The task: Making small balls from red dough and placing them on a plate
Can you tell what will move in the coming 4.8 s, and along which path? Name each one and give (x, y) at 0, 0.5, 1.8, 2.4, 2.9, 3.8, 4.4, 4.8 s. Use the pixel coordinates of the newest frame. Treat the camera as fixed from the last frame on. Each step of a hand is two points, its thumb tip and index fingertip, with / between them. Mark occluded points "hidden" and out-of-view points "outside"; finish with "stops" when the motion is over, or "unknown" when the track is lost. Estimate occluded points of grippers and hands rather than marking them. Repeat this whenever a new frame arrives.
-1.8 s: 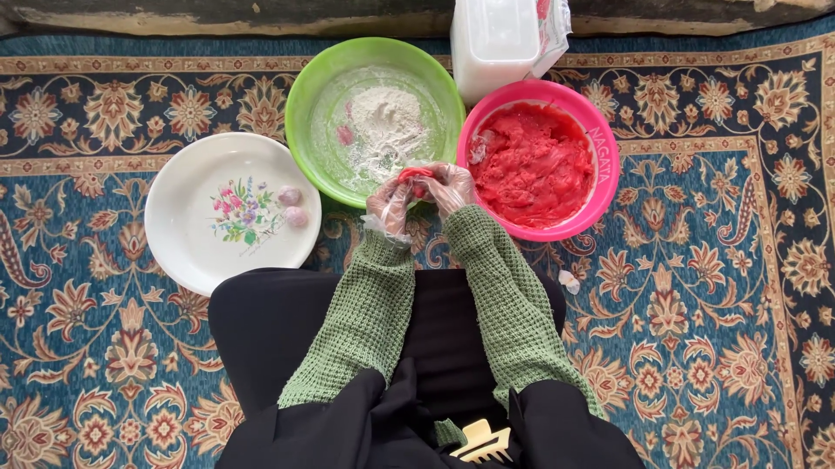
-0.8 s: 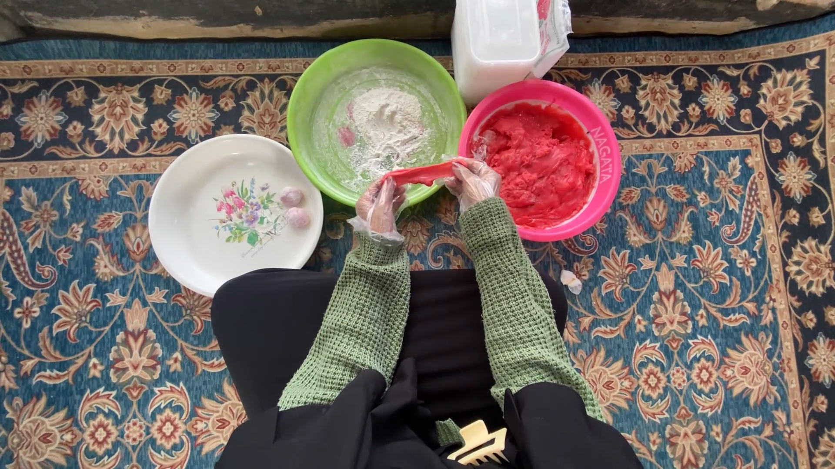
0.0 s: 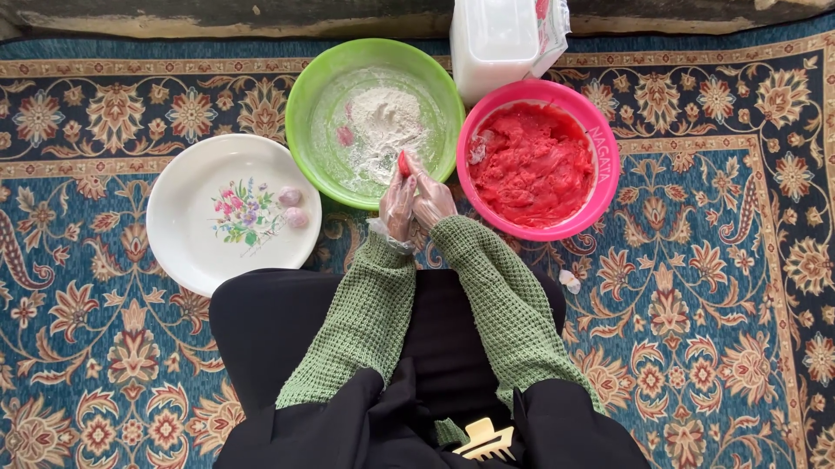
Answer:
small piece of red dough: (403, 165) (402, 173) (426, 175) (400, 167) (406, 168) (410, 175) (419, 177) (397, 174)
left hand: (415, 186)/(409, 169) (386, 174)/(394, 171) (409, 178)/(408, 179) (414, 184)/(404, 170) (404, 171)/(399, 163) (392, 176)/(384, 175) (417, 184)/(414, 173) (410, 182)/(399, 173)
right hand: (416, 191)/(405, 156) (434, 159)/(431, 140) (441, 163)/(444, 155) (414, 189)/(397, 154) (405, 170)/(417, 148) (426, 170)/(424, 162) (426, 174)/(428, 159) (413, 172)/(407, 161)

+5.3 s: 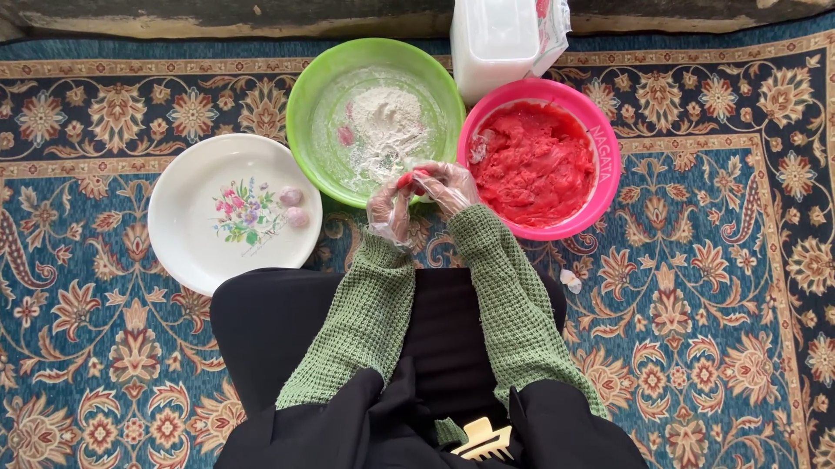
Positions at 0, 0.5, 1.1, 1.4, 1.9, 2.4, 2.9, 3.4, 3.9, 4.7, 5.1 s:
small piece of red dough: (411, 180) (420, 179) (416, 175) (397, 172) (403, 174) (414, 171) (426, 172) (409, 180) (413, 179) (389, 162) (410, 173)
left hand: (414, 180)/(410, 173) (414, 179)/(410, 177) (415, 186)/(415, 182) (395, 186)/(405, 183) (408, 173)/(401, 164) (415, 177)/(415, 170) (419, 182)/(414, 179) (412, 178)/(403, 175) (393, 177)/(391, 180) (402, 177)/(387, 165) (410, 175)/(406, 172)
right hand: (412, 177)/(413, 164) (433, 164)/(435, 163) (419, 170)/(420, 157) (413, 197)/(395, 158) (406, 174)/(417, 149) (411, 173)/(424, 156) (429, 166)/(438, 152) (408, 181)/(409, 167) (431, 175)/(434, 165) (413, 208)/(388, 161) (401, 176)/(405, 157)

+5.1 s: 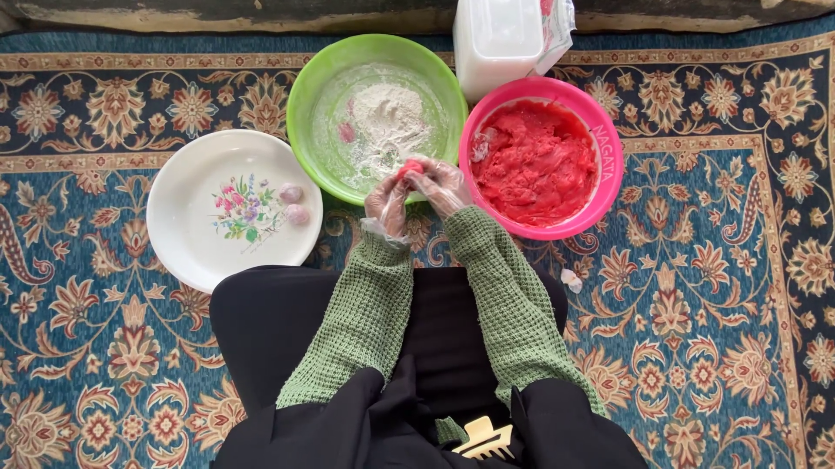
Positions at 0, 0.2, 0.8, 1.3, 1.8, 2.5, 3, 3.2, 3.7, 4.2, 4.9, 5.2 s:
small piece of red dough: (411, 169) (418, 174) (423, 173) (422, 169) (422, 161) (390, 162) (407, 173) (416, 171) (422, 169) (406, 157) (401, 170) (409, 174)
left hand: (411, 172)/(406, 169) (415, 176)/(411, 176) (403, 174)/(401, 174) (389, 171)/(388, 176) (398, 170)/(399, 175) (404, 164)/(399, 156) (408, 176)/(400, 169) (410, 174)/(402, 170) (398, 173)/(391, 172) (400, 174)/(409, 164) (400, 174)/(396, 168) (416, 177)/(410, 169)
right hand: (401, 173)/(406, 154) (417, 166)/(418, 161) (441, 156)/(443, 160) (449, 155)/(449, 159) (446, 151)/(443, 157) (412, 190)/(392, 160) (412, 165)/(415, 156) (427, 160)/(431, 157) (448, 153)/(450, 153) (419, 175)/(403, 151) (446, 152)/(447, 142) (409, 163)/(413, 157)

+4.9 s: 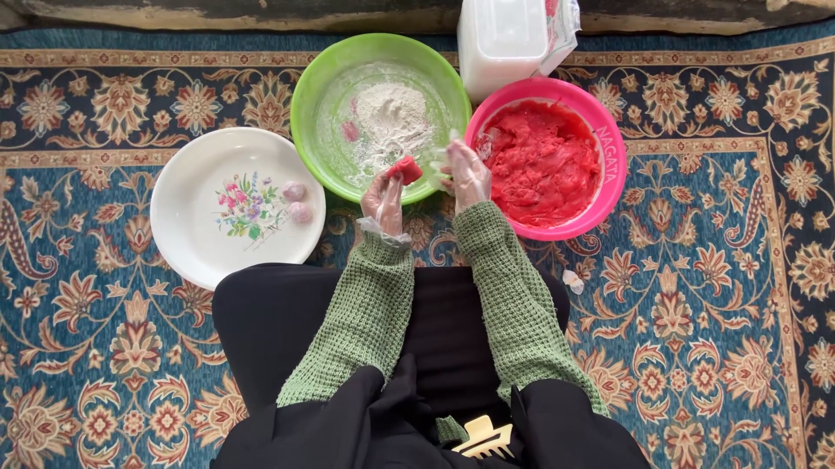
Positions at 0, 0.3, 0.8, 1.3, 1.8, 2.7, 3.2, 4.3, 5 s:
small piece of red dough: (404, 171) (412, 175) (419, 176) (421, 173) (408, 159) (416, 162) (421, 163) (464, 137) (416, 172)
left hand: (403, 175)/(399, 169) (420, 178)/(414, 169) (415, 171)/(408, 171) (404, 170)/(400, 170) (405, 175)/(409, 165) (407, 171)/(406, 158) (424, 179)/(413, 169) (447, 199)/(448, 173) (418, 174)/(409, 169)
right hand: (450, 153)/(451, 143) (413, 164)/(416, 158) (423, 161)/(425, 163) (441, 156)/(442, 157) (424, 172)/(406, 148) (422, 158)/(429, 154) (427, 157)/(433, 149) (479, 134)/(475, 121) (423, 169)/(427, 156)

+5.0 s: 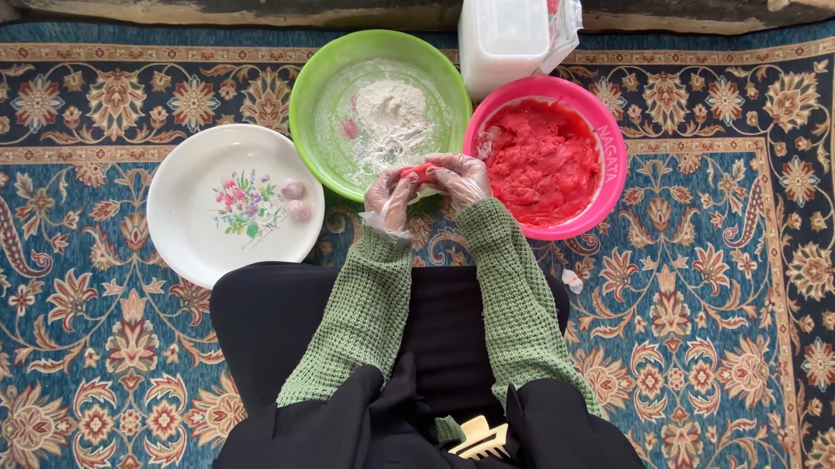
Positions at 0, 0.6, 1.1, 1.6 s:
small piece of red dough: (417, 172) (395, 166) (393, 165) (426, 155)
left hand: (420, 174)/(410, 168) (360, 182)/(394, 170) (380, 163)/(384, 154) (356, 183)/(385, 174)
right hand: (424, 168)/(428, 156) (403, 181)/(393, 152) (407, 170)/(399, 144) (418, 158)/(420, 142)

